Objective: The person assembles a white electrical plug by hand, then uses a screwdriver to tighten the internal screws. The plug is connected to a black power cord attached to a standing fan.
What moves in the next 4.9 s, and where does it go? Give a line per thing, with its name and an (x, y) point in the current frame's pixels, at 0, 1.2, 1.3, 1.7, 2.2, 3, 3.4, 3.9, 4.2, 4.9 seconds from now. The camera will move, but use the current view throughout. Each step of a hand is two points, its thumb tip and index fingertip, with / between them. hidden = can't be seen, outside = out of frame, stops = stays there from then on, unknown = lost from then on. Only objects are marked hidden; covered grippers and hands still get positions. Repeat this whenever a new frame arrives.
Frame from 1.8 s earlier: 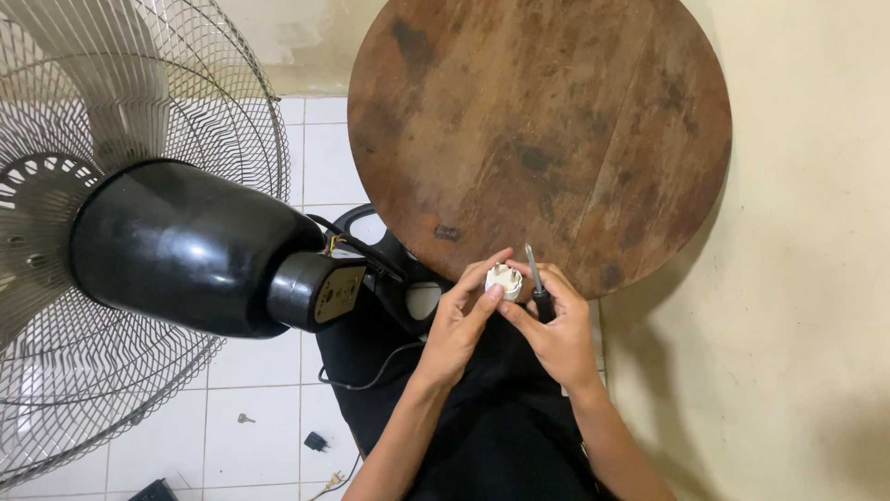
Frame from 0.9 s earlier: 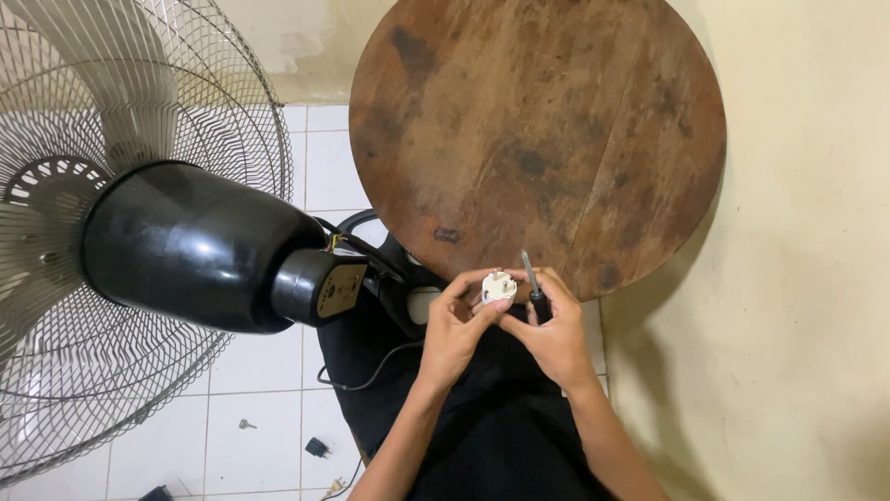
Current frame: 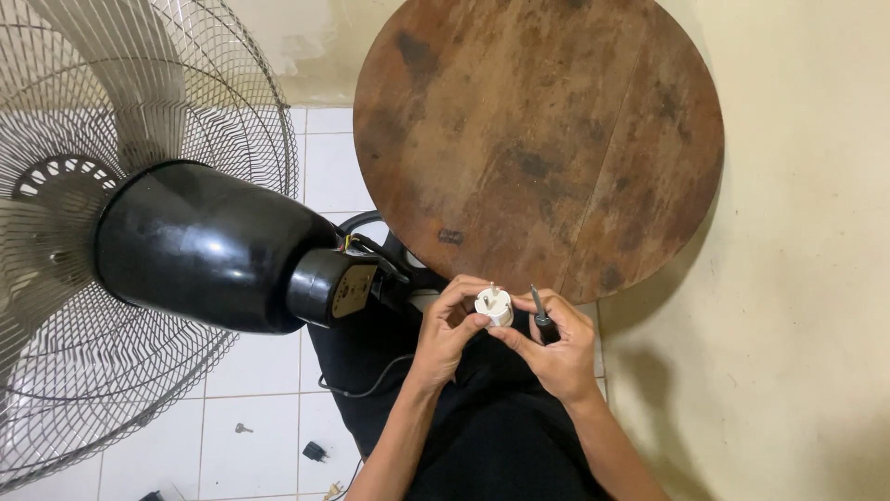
white electrical plug: (494, 306) (504, 257) (503, 249) (500, 241) (495, 242) (501, 248) (496, 246) stops
black-handled screwdriver: (542, 317) (541, 273) (548, 271) (535, 282) (528, 275) (517, 261) (520, 263) (516, 258) (522, 262) (523, 275)
black power cord: (375, 384) (379, 354) (379, 348) (379, 331) (380, 329) (386, 326) (383, 322) (378, 323) stops
left hand: (491, 317)/(497, 296) (498, 270)/(504, 260) (500, 263)/(503, 249) (499, 252)/(494, 242) (495, 253)/(491, 242) (502, 259)/(491, 247) (497, 259)/(487, 248) stops
right hand: (493, 329)/(510, 297) (520, 268)/(515, 261) (529, 274)/(524, 255) (526, 290)/(530, 275) (517, 277)/(519, 272) (522, 275)/(527, 268) (515, 266)/(521, 270) (523, 273)/(534, 263) (516, 266)/(529, 265) (521, 277)/(530, 285)

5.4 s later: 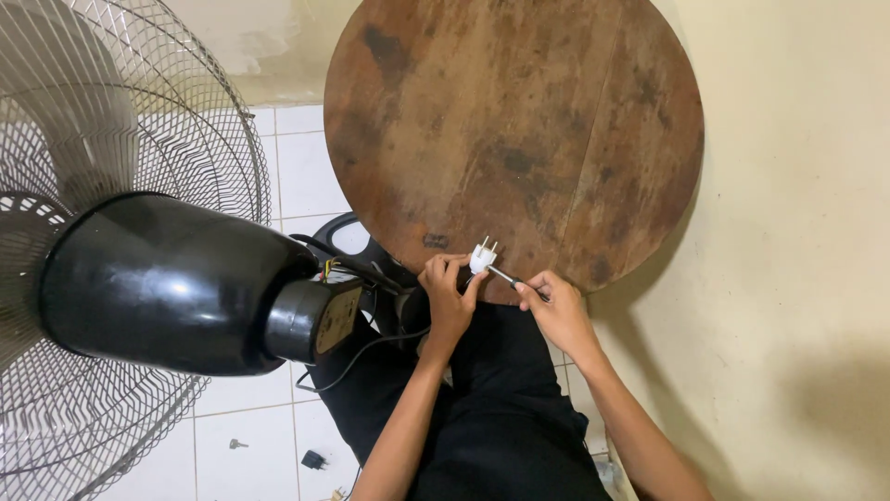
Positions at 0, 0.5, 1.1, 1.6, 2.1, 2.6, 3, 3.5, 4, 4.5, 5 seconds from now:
white electrical plug: (483, 257) (482, 258) (481, 257) (482, 259) (483, 258) (484, 259) (484, 259) (484, 260) (484, 259) (477, 255) (449, 278)
black-handled screwdriver: (516, 283) (519, 282) (518, 284) (520, 285) (516, 287) (520, 289) (518, 286) (520, 286) (521, 286) (536, 284) (519, 238)
black power cord: (369, 348) (369, 345) (372, 344) (371, 346) (371, 347) (372, 346) (372, 345) (371, 345) (373, 345) (371, 344) (359, 375)
left hand: (485, 273)/(470, 259) (485, 273)/(472, 259) (484, 273)/(471, 258) (484, 274)/(472, 260) (485, 274)/(470, 259) (487, 275)/(474, 259) (486, 276)/(472, 259) (487, 276)/(473, 260) (487, 276)/(472, 260) (479, 270)/(467, 258) (432, 285)/(457, 281)
right hand: (520, 287)/(527, 291) (523, 287)/(532, 289) (517, 290)/(528, 293) (524, 296)/(533, 289) (522, 297)/(526, 301) (520, 301)/(527, 293) (523, 293)/(525, 297) (523, 295)/(533, 298) (518, 293)/(528, 291) (544, 290)/(545, 292) (526, 248)/(528, 236)

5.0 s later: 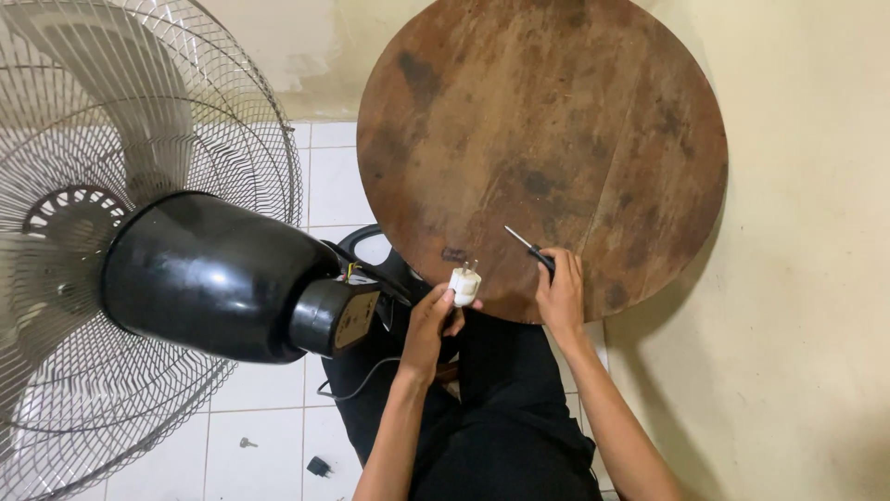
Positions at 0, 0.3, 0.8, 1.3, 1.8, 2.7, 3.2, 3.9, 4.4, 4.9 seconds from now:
white electrical plug: (464, 285) (460, 313) (450, 345) (477, 333) (546, 180) (363, 170) (340, 191) (299, 230) (381, 184) hidden
black-handled screwdriver: (534, 252) (532, 252) (474, 263) stops
black power cord: (373, 372) (358, 395) (341, 425) (436, 377) (380, 341) (281, 278) (287, 292) (256, 301) (304, 288) (321, 309)
left hand: (448, 291)/(472, 289) (438, 312)/(467, 329) (422, 340)/(458, 364) (446, 402)/(419, 410) (275, 439)/(267, 441) (222, 368)/(215, 370) (225, 394)/(211, 388) (246, 366)/(225, 365) (232, 389)/(242, 380) (243, 388)/(246, 376)
right hand: (541, 263)/(544, 252) (537, 269)/(546, 249) (469, 372)/(459, 316) (486, 350)/(484, 305) (577, 182)/(547, 160) (370, 185)/(362, 174) (345, 185)/(342, 179) (389, 199)/(403, 172) (365, 183)/(363, 167) (371, 206)/(358, 221)

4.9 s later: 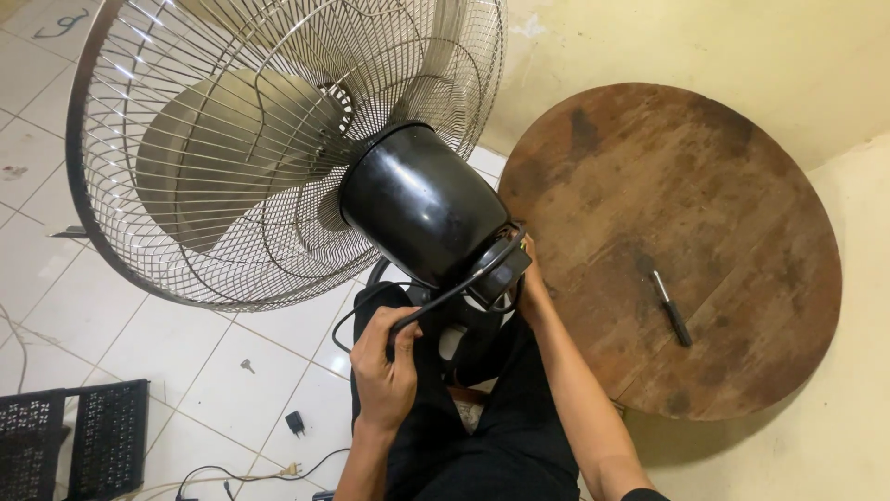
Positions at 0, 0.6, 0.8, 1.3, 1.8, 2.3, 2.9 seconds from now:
black power cord: (459, 289) (471, 253) stops
left hand: (413, 318)/(418, 310) (439, 280)/(436, 264) (444, 281)/(440, 271) (445, 280)/(438, 307) (429, 300)/(443, 303) (437, 301)/(435, 272) (444, 289)/(445, 236)
right hand: (521, 229)/(501, 235) (498, 248)/(500, 221) (516, 236)/(523, 202) (501, 240)/(501, 227) (501, 244)/(501, 236) (515, 236)/(506, 227) (461, 294)/(512, 222)

